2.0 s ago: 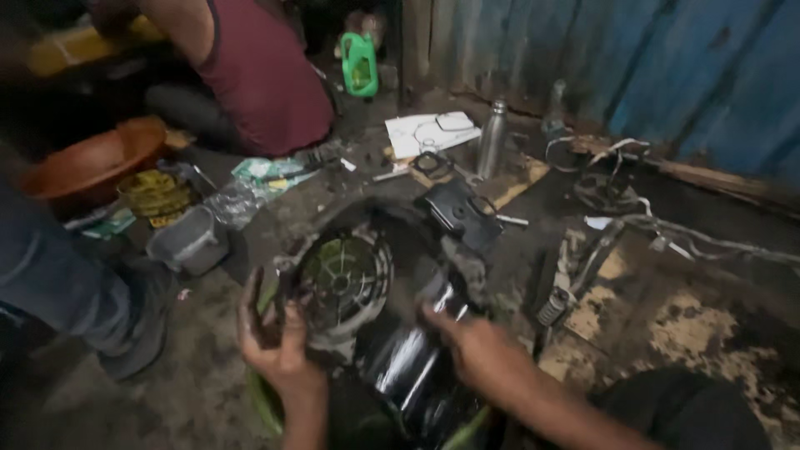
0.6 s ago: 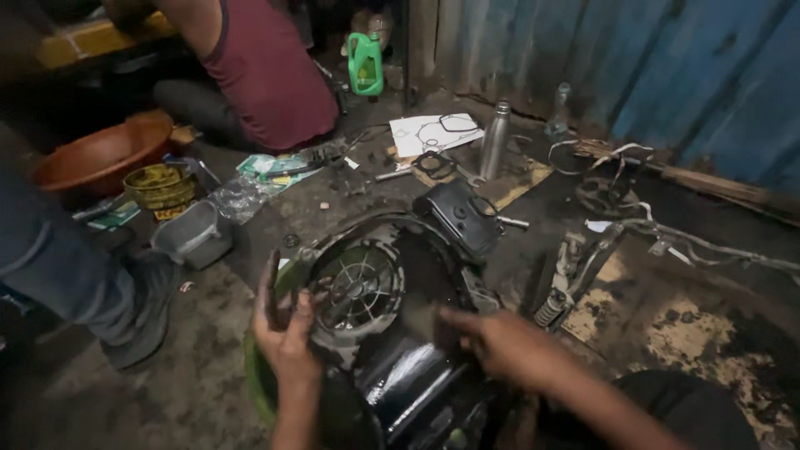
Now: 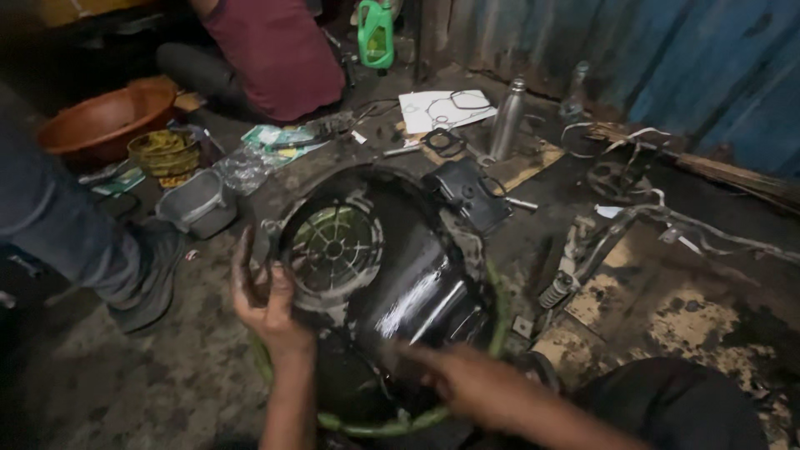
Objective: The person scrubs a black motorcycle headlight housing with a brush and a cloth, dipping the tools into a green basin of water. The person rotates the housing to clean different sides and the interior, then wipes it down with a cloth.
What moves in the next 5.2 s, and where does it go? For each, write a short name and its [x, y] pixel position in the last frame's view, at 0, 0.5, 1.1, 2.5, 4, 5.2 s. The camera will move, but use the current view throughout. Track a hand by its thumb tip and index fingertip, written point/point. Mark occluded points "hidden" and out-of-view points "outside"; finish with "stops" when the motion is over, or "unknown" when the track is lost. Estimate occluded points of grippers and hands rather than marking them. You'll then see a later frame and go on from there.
black plastic housing with round grille: [381, 275] [397, 274] [395, 272] [390, 277] [398, 275] [404, 277]
small cleaning brush: [416, 364] [386, 328] [401, 346] [399, 305] [407, 305] [436, 275]
left hand: [278, 262]/[248, 227] [298, 267]/[276, 232] [313, 263]/[281, 222] [283, 266]/[261, 229] [376, 287]/[319, 230] [380, 283]/[321, 227]
right hand: [438, 383]/[400, 333] [426, 361]/[383, 321] [447, 379]/[397, 335] [453, 349]/[399, 297] [435, 324]/[401, 293] [481, 296]/[437, 267]

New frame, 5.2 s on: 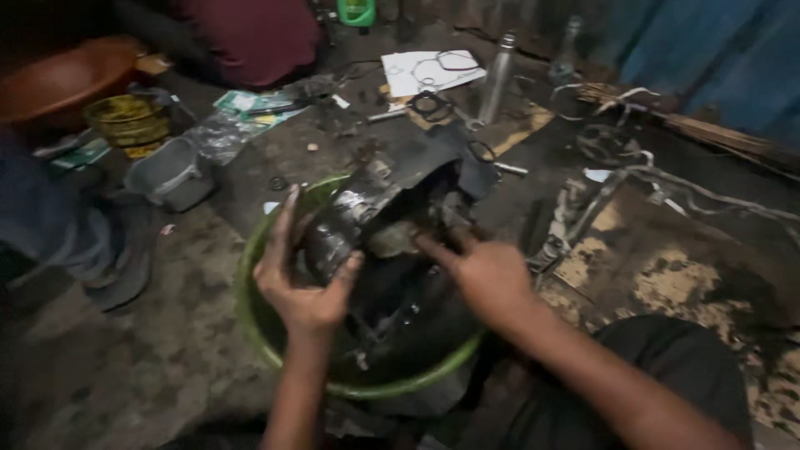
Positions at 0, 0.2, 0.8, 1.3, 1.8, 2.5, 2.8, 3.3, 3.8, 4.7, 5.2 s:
black plastic housing with round grille: [385, 244] [381, 245] [383, 239] [395, 237] [390, 235] [389, 241] [389, 238] [385, 225] [384, 242] [376, 232] [385, 232]
small cleaning brush: [419, 243] [422, 232] [415, 243] [430, 235] [399, 269] [406, 245] [421, 237] [417, 221] [397, 268] [414, 223] [425, 205]
left hand: [359, 251]/[292, 190] [357, 252]/[288, 193] [353, 248]/[286, 186] [359, 255]/[291, 197] [329, 248]/[269, 199] [338, 253]/[280, 204] [331, 251]/[272, 202] [319, 253]/[263, 202] [357, 255]/[294, 197] [345, 247]/[276, 194] [327, 248]/[273, 198]
right hand: [466, 264]/[420, 234] [467, 263]/[426, 225] [456, 275]/[415, 236] [470, 263]/[431, 227] [443, 300]/[405, 259] [446, 299]/[409, 242] [456, 293]/[421, 232] [457, 279]/[414, 226] [435, 294]/[398, 246] [445, 260]/[410, 219] [466, 245]/[427, 193]

